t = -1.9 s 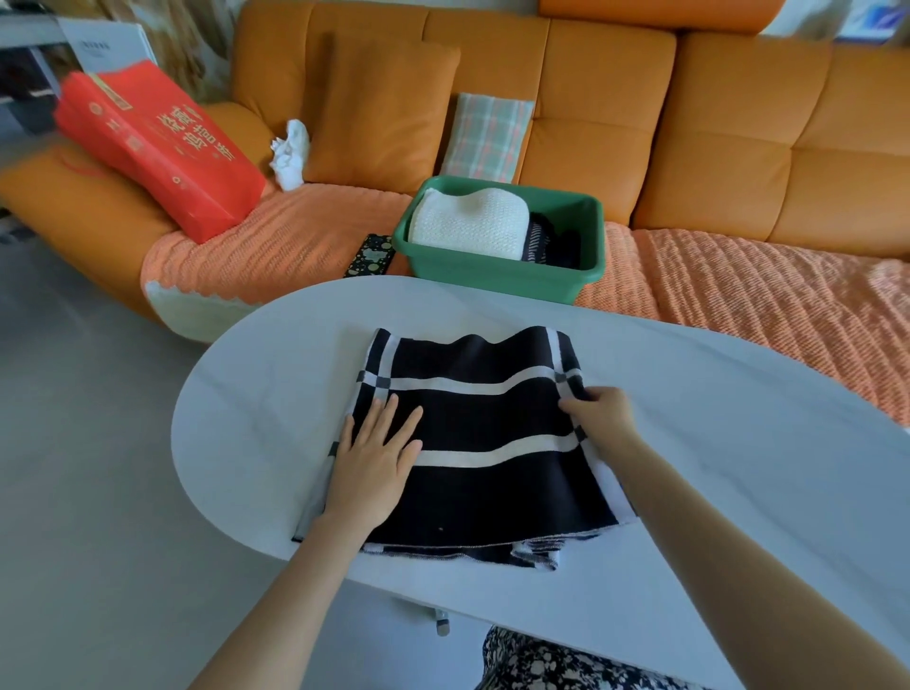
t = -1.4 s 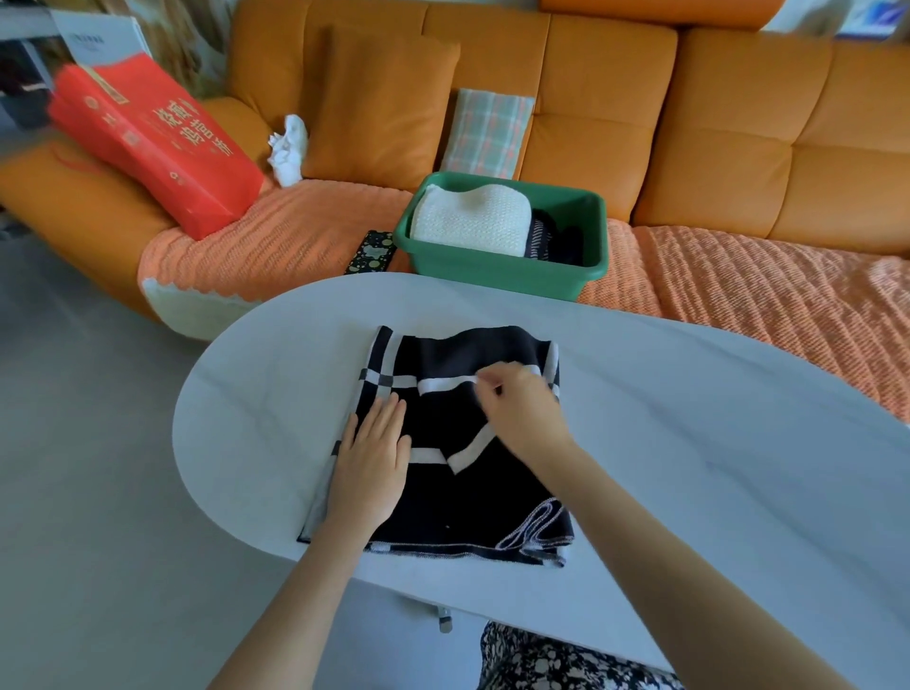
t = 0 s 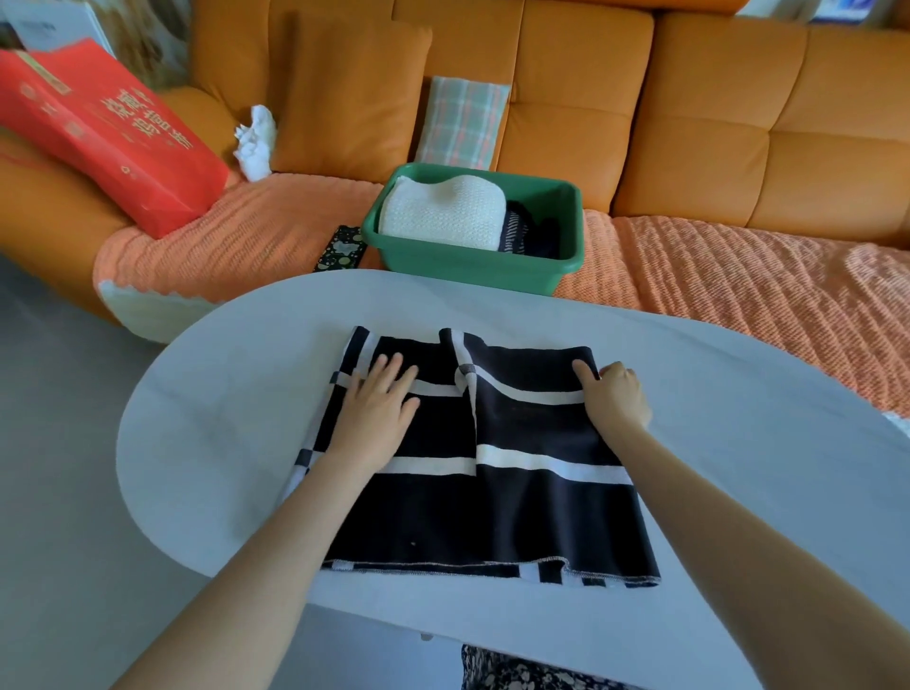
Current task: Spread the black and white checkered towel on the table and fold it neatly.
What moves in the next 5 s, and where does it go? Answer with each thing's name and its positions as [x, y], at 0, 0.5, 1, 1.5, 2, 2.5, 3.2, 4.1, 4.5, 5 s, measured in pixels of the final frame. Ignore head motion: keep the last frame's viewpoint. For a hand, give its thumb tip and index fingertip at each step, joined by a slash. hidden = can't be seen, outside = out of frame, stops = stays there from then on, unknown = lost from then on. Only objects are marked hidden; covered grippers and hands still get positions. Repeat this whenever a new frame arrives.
left hand: [415, 393]/[412, 358] [417, 380]/[400, 350] [350, 341]/[335, 353] [400, 367]/[387, 348] [459, 417]/[457, 389] [490, 437]/[468, 399] [472, 432]/[460, 410] [474, 433]/[460, 393] [477, 433]/[461, 391] [522, 465]/[512, 425]
right hand: [582, 362]/[605, 379] [605, 373]/[616, 387] [599, 371]/[612, 383] [571, 367]/[597, 341] [506, 395]/[520, 387] [663, 421]/[654, 428] [535, 403]/[529, 430] [684, 431]/[684, 435] [662, 460]/[682, 439] [629, 562]/[644, 492]

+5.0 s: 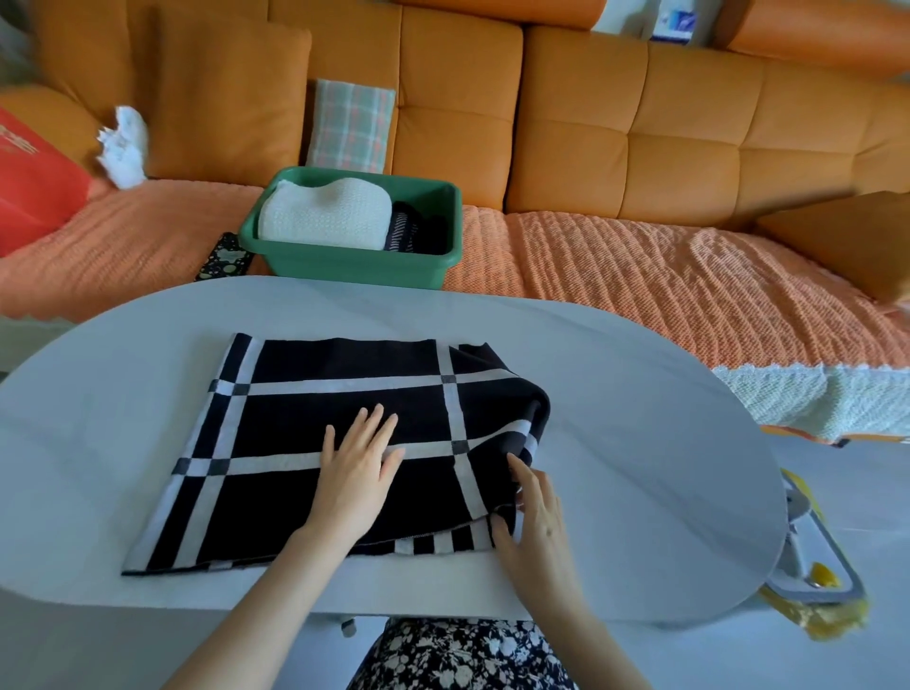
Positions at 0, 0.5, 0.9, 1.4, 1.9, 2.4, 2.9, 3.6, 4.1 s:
black and white checkered towel: [353, 448] [354, 450] [356, 451] [366, 449] [370, 450] [374, 449] [374, 452] stops
left hand: [401, 446]/[393, 411] [443, 468]/[430, 440] [447, 466]/[434, 425] [475, 542]/[463, 459] [459, 541]/[462, 516] [420, 542]/[454, 516] [444, 550]/[441, 549] [464, 444]/[447, 418] [467, 437]/[451, 410]
right hand: [495, 517]/[504, 454] [545, 520]/[543, 469] [567, 502]/[557, 479] [582, 514]/[566, 497] [578, 499]/[565, 488] [582, 504]/[573, 491] [587, 528]/[574, 519] [493, 355]/[472, 344] [477, 334]/[503, 358]

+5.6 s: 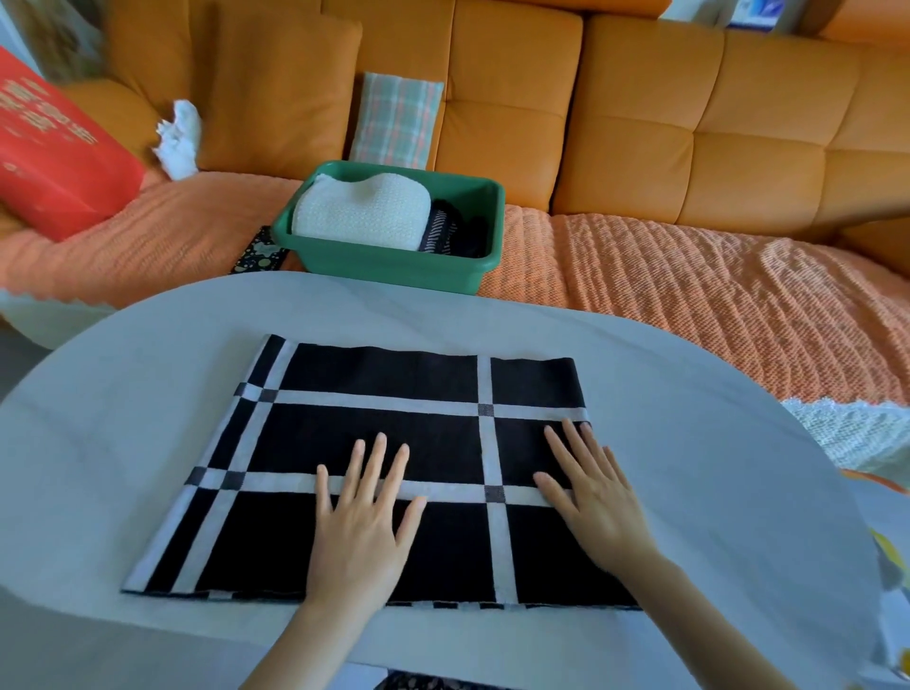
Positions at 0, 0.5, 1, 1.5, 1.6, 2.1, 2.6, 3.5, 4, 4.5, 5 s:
black and white checkered towel: [398, 475] [390, 475] [388, 476] [383, 476] [379, 476] [315, 482] [301, 468] [288, 472] [285, 451] [346, 404] [342, 401]
left hand: [418, 493]/[399, 458] [419, 501]/[399, 455] [660, 532]/[594, 495] [584, 493]/[565, 484] [555, 480]/[545, 481] [240, 443]/[246, 430] [194, 544]/[198, 481] [190, 596]/[217, 558] [173, 507]/[212, 473] [269, 360]/[236, 325] [254, 385]/[239, 349]
right hand: [540, 473]/[553, 421] [580, 516]/[575, 460] [605, 410]/[606, 427] [565, 389]/[579, 394] [554, 378]/[570, 385] [328, 321]/[334, 318] [249, 417]/[264, 370] [369, 603]/[356, 548] [391, 475]/[386, 472] [390, 323]/[429, 328] [412, 364]/[417, 335]

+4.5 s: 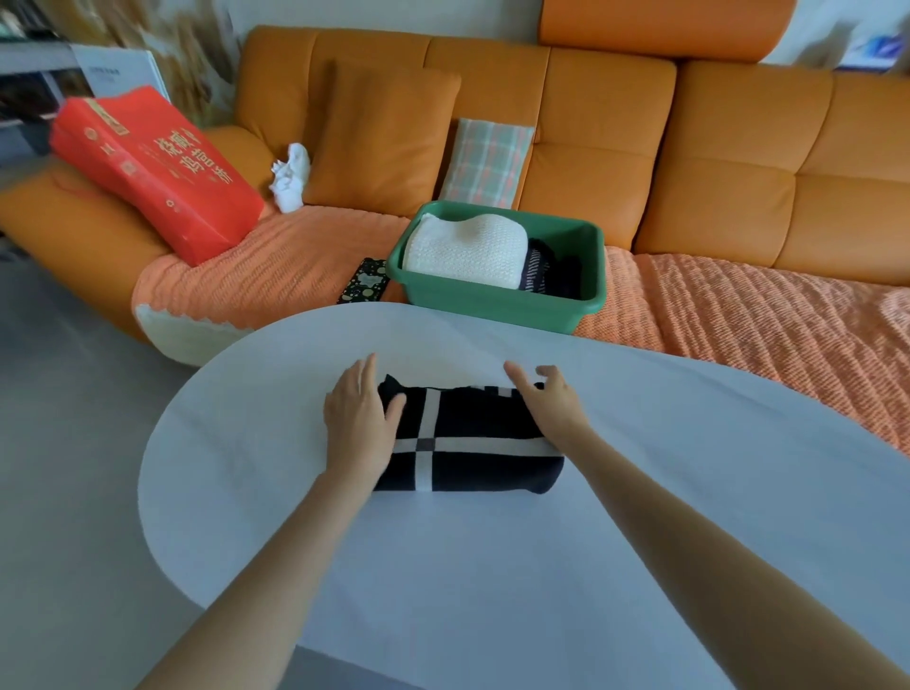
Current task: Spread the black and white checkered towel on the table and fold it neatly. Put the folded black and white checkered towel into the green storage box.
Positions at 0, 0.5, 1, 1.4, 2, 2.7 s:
black and white checkered towel: [462, 438] [465, 436] [463, 448] [457, 474] [493, 479] [565, 237]
left hand: [396, 391]/[367, 355] [386, 414]/[374, 379] [442, 452]/[441, 437] [414, 503]/[374, 460] [468, 476]/[433, 419] [537, 236]/[542, 203]
right hand: [510, 362]/[539, 368] [534, 405]/[537, 376] [500, 438]/[500, 410] [493, 456]/[506, 435] [510, 463]/[517, 456] [592, 257]/[589, 211]

